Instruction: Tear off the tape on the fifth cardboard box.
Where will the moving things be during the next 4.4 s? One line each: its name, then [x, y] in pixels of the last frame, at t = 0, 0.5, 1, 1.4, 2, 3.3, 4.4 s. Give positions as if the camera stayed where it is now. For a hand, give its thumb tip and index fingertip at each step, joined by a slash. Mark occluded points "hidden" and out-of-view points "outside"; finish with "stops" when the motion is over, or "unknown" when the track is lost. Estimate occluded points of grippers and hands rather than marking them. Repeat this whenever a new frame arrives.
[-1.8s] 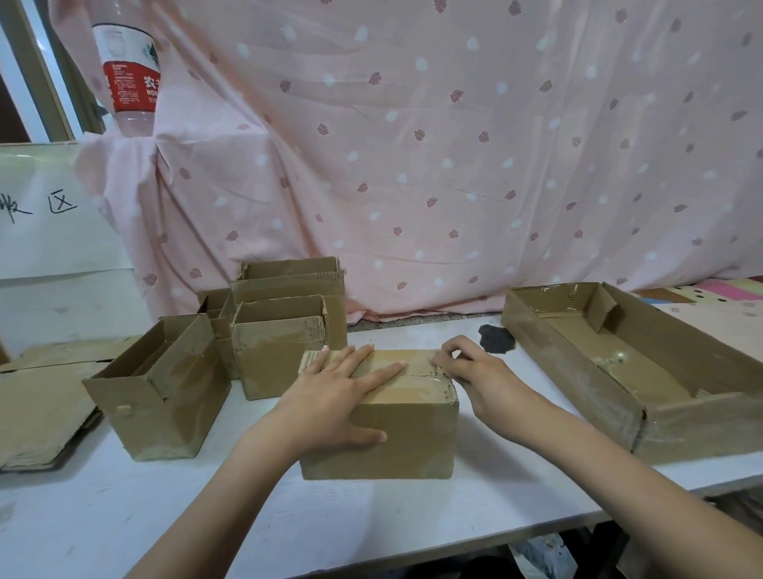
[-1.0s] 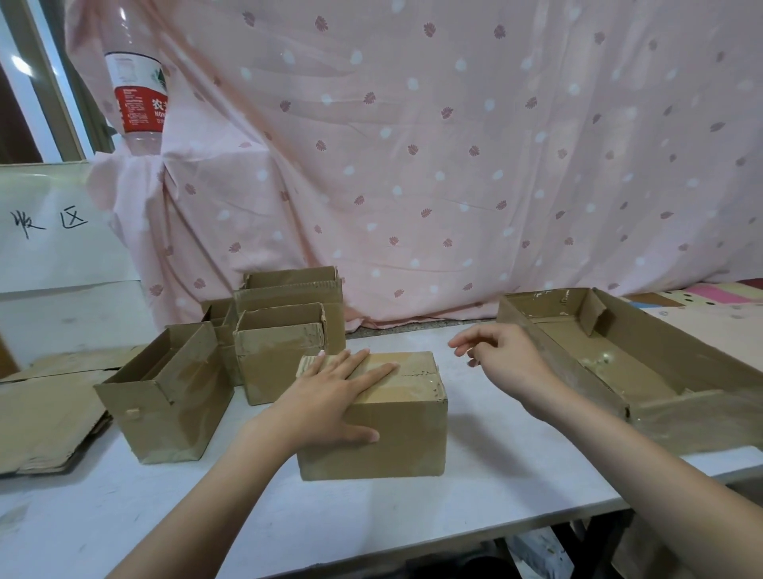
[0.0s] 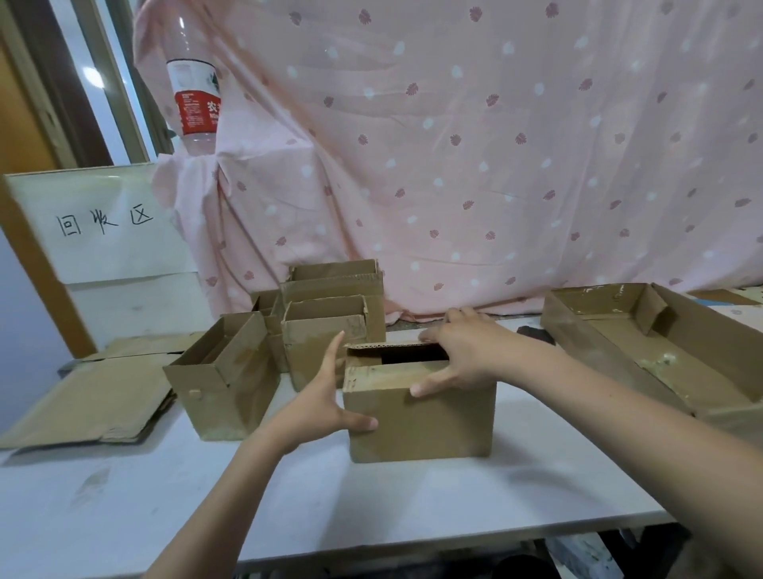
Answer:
small brown cardboard box: [420, 404] [403, 372] [380, 369] [401, 348] [420, 380] [427, 405] [429, 409]
left hand: [381, 428]/[347, 331] [404, 402]/[374, 290] [415, 397]/[401, 287] [438, 389]/[423, 286] [447, 346]/[414, 290] [418, 365]/[387, 349] [414, 375]/[397, 358]
right hand: [407, 387]/[419, 334] [421, 323]/[424, 329] [428, 341]/[422, 327] [437, 305]/[447, 349] [448, 346]/[453, 357] [449, 363]/[446, 376] [437, 364]/[419, 376]

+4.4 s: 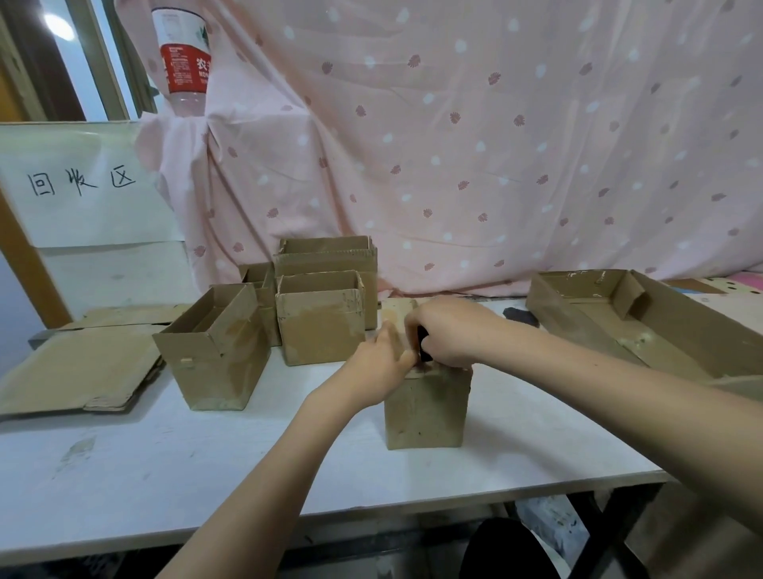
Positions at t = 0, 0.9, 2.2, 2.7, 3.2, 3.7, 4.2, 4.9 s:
strip of clear packing tape: hidden hidden hidden [446, 378] [439, 378] [442, 378] [442, 378] [463, 371]
left hand: [411, 348]/[393, 331] [408, 342]/[386, 320] [415, 339]/[395, 316] [418, 337]/[400, 317] [417, 336]/[400, 319] [417, 335]/[397, 315] [418, 334]/[397, 308] [418, 333]/[396, 307]
right hand: [435, 337]/[417, 348] [456, 353]/[438, 359] [466, 350]/[466, 363] [461, 367]/[461, 373] [446, 374]/[424, 367] [480, 368]/[459, 375] [473, 363]/[452, 362] [464, 370]/[464, 366]

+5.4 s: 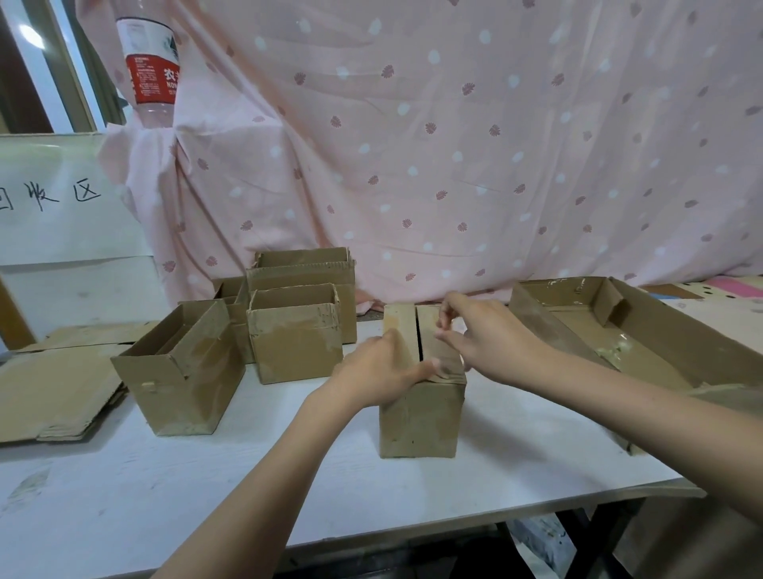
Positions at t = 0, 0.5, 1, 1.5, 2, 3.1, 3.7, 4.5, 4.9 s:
small brown cardboard box: [422, 388] [442, 385] [453, 377] [441, 381] [437, 382] [427, 387] [423, 389] [414, 387] [410, 386]
strip of clear packing tape: [444, 344] [450, 325] [467, 319] [468, 309] [456, 329] [466, 334] [464, 331] [487, 313] [485, 327]
left hand: [440, 355]/[397, 349] [417, 366]/[432, 346] [463, 394]/[423, 357] [420, 391]/[434, 337] [421, 389]/[433, 340] [415, 393]/[408, 356] [413, 400]/[406, 357] [419, 367]/[405, 335] [419, 363]/[397, 343]
right hand: [436, 328]/[448, 327] [457, 275]/[459, 287] [461, 309]/[466, 310] [466, 296]/[471, 298] [477, 316]/[454, 324] [467, 322]/[473, 329] [467, 323]/[426, 311] [471, 319]/[477, 315] [480, 333]/[475, 328]

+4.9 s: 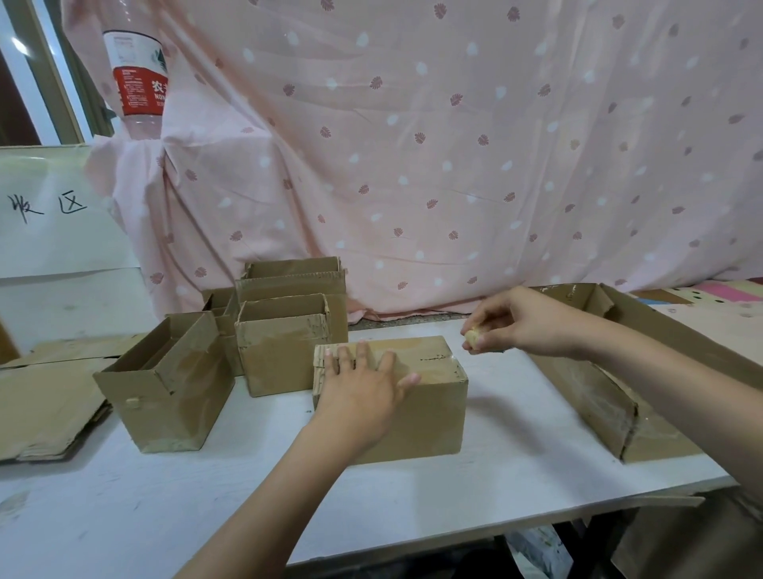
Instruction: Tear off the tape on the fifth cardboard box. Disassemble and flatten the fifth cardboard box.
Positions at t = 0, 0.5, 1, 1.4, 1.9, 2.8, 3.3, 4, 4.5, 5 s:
strip of clear packing tape: [475, 338] [485, 332] [486, 341] [473, 358] [466, 367] [460, 383] [476, 381] [630, 318] [621, 364] [613, 367]
left hand: [409, 375]/[388, 353] [398, 378]/[383, 351] [398, 379]/[384, 352] [398, 380]/[384, 353] [378, 381]/[374, 348] [372, 377]/[368, 348] [385, 386]/[372, 349] [449, 383]/[425, 345] [446, 379]/[423, 344] [442, 381]/[423, 344]
right hand: [470, 344]/[465, 339] [479, 344]/[486, 333] [470, 354]/[463, 343] [467, 366]/[470, 350] [455, 380]/[455, 368] [450, 403]/[451, 382] [462, 391]/[465, 381] [607, 322]/[622, 315] [618, 364]/[601, 370] [614, 361]/[605, 350]

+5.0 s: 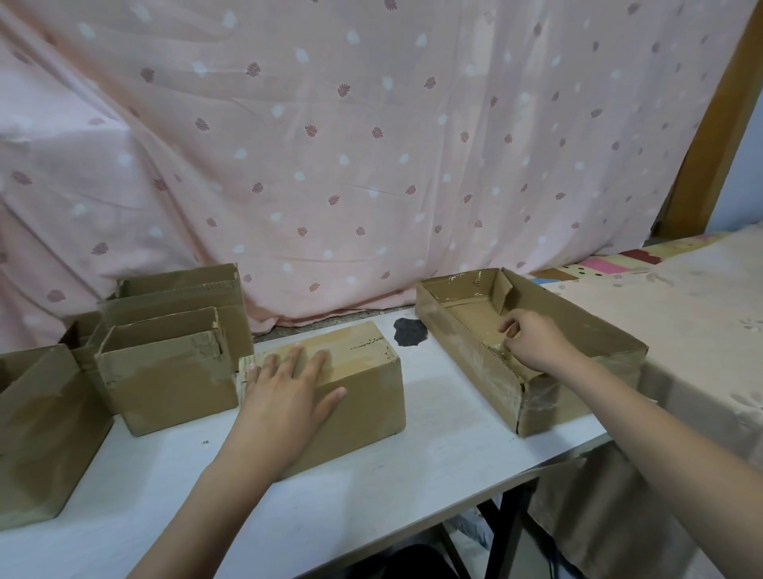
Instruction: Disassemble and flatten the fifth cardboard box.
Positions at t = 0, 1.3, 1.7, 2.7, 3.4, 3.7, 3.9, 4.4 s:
small brown cardboard box: [331, 398] [295, 431] [299, 432] [316, 405] [308, 399] [318, 399] [322, 433] [304, 370]
left hand: [342, 388]/[324, 350] [293, 380]/[291, 350] [224, 366]/[241, 373] [274, 401]/[243, 381] [204, 410]/[221, 408] [169, 387]/[220, 408] [205, 380]/[237, 415] [214, 384]/[217, 377]
right hand: [509, 342]/[502, 333] [279, 359]/[301, 372] [317, 344]/[315, 365] [303, 332]/[306, 331] [391, 380]/[388, 375] [408, 320]/[364, 365] [379, 342]/[368, 390] [383, 310]/[364, 335]

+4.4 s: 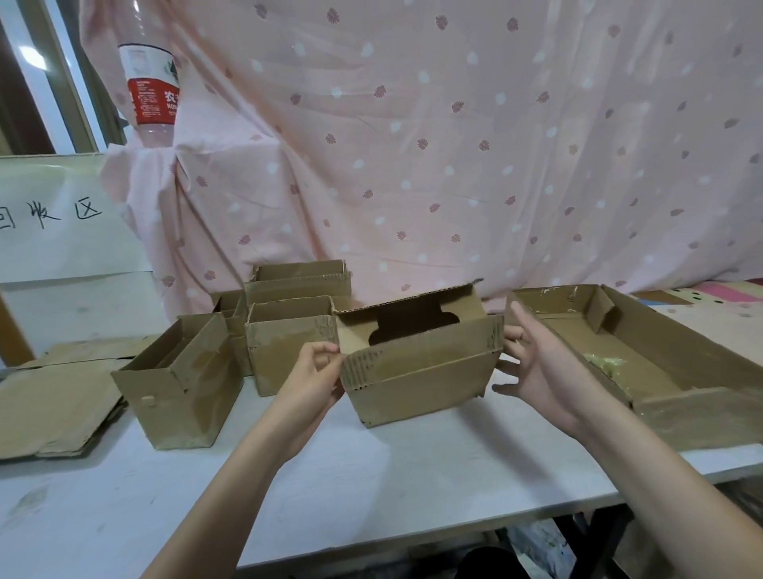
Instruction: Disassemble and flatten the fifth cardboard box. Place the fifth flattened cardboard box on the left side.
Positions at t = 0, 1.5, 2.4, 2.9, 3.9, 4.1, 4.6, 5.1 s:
small brown cardboard box: [420, 356] [441, 400] [446, 427] [428, 423] [429, 422] [437, 427] [359, 326] [16, 310]
left hand: [346, 357]/[345, 352] [382, 415]/[399, 427] [423, 441]/[415, 417] [415, 414]/[397, 389] [404, 411]/[372, 397] [389, 413]/[373, 381] [303, 342]/[278, 305] outside
right hand: [499, 309]/[477, 331] [509, 372]/[499, 378] [461, 415]/[489, 415] [434, 405]/[443, 380] [458, 408]/[473, 396] [492, 409]/[494, 402] [427, 304]/[429, 294] [91, 288]/[127, 249]

